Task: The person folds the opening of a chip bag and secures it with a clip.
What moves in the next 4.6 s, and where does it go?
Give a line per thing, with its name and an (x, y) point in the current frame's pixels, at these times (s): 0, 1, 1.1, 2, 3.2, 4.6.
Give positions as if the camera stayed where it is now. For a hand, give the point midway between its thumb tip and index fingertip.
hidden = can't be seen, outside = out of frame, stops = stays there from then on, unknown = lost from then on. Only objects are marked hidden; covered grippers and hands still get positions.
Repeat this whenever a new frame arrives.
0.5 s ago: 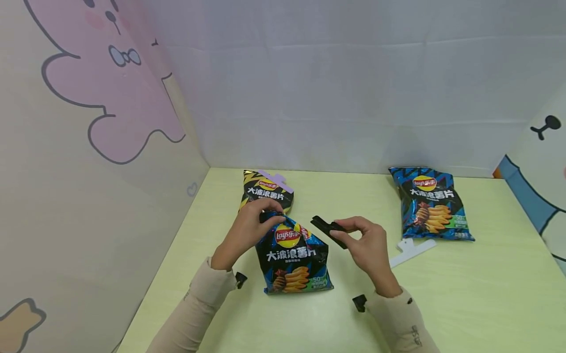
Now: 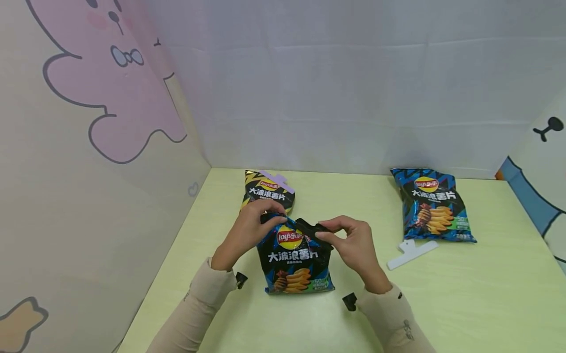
blue Lay's chip bag: (295, 258) (296, 259) (296, 259) (296, 260) (296, 259) (298, 229)
black bag clip: (315, 232) (309, 231) (309, 230) (307, 230) (308, 229) (314, 202)
left hand: (284, 217) (286, 218) (286, 218) (263, 209) (291, 267) (291, 241)

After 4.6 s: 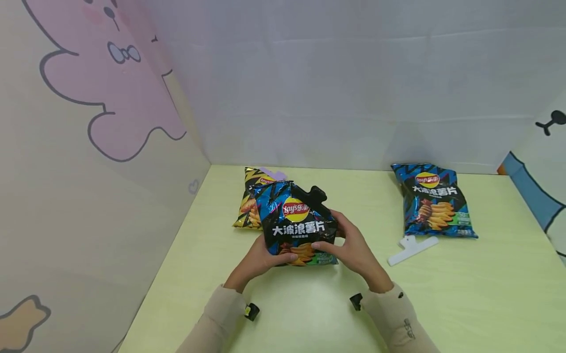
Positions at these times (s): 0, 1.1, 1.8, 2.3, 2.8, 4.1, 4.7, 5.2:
blue Lay's chip bag: (298, 227) (320, 196) (324, 190) (330, 188) (330, 189) (331, 195) (332, 198) (332, 200)
black bag clip: (314, 199) (340, 171) (344, 164) (349, 164) (347, 163) (345, 171) (346, 177) (345, 180)
left hand: (291, 238) (305, 205) (311, 199) (317, 200) (315, 197) (315, 200) stops
right hand: (317, 227) (335, 211) (340, 205) (346, 203) (349, 203) (352, 207) (353, 209) (352, 212)

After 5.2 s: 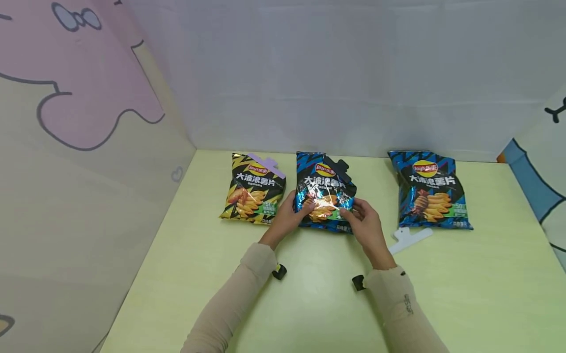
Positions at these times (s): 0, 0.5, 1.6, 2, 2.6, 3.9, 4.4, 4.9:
left hand: (307, 196) (307, 199) (305, 191) (315, 191) (335, 186) (381, 195) (399, 196) (402, 196)
right hand: (345, 204) (345, 206) (351, 203) (364, 200) (380, 200) (429, 198) (467, 201) (473, 206)

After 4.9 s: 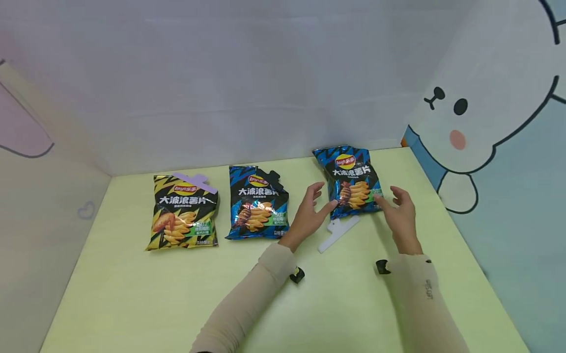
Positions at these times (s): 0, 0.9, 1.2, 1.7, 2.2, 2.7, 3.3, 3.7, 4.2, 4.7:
blue Lay's chip bag: (350, 180) (350, 181) (349, 179) (342, 177) (331, 175) (316, 180) (303, 183) (298, 191) (299, 204) (291, 208)
left hand: (328, 192) (333, 187) (336, 188) (330, 187) (319, 185) (305, 187) (288, 189) (280, 194) (273, 202) (264, 206)
right hand: (385, 190) (376, 186) (368, 186) (361, 185) (353, 185) (342, 189) (328, 196) (319, 198) (307, 203) (302, 204)

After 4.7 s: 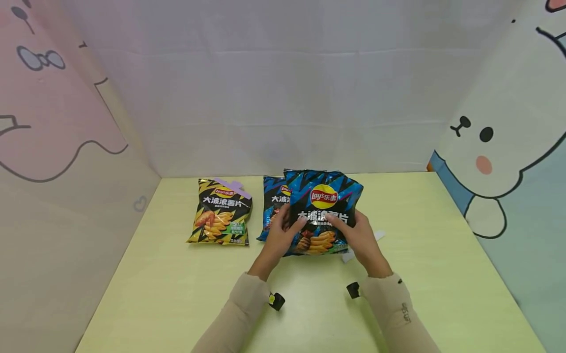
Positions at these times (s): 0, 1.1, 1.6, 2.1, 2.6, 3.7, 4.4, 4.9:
blue Lay's chip bag: (320, 213) (298, 235) (293, 239) (291, 242) (290, 244) stops
left hand: (295, 209) (276, 228) (269, 233) (246, 190) (292, 205) (285, 206) (282, 211) (283, 212)
right hand: (330, 210) (319, 212) (312, 214) (311, 216) (310, 218) (315, 215) (313, 218) (316, 219)

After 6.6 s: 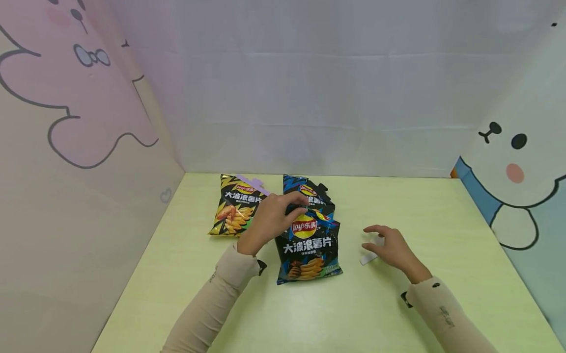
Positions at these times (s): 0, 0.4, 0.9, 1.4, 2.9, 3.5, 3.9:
white bag clip: (374, 253) (377, 250) (377, 250) (372, 249) (366, 233) (349, 229) (333, 229)
right hand: (363, 238) (376, 242) (379, 246) (376, 245) (367, 228) (353, 224) (340, 223)

